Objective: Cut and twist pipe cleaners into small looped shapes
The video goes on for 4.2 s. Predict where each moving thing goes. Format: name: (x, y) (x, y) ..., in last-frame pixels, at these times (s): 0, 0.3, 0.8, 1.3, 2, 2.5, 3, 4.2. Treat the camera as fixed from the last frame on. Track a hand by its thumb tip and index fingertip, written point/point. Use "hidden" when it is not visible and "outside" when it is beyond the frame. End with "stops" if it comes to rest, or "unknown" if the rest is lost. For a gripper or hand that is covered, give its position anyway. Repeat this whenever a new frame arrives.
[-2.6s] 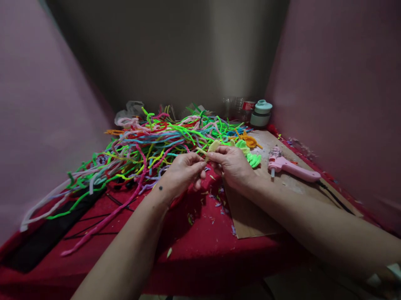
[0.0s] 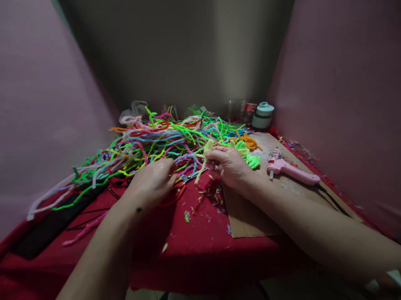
red-handled scissors: (179, 185) (179, 185) (171, 177) (179, 179) (179, 179) (183, 180) (184, 180) (172, 188)
left hand: (180, 175)/(177, 177) (169, 187)/(173, 188) (162, 191)/(169, 174) (165, 189)/(171, 172) (161, 191)/(169, 174) (167, 193)/(172, 181) (170, 194)/(175, 188) (195, 150)/(197, 156)
right hand: (206, 156)/(212, 158) (206, 156)/(212, 154) (205, 158)/(210, 161) (203, 161)/(208, 162) (202, 164)/(205, 164) (204, 165)/(208, 165) (203, 167)/(208, 167) (202, 162)/(205, 164)

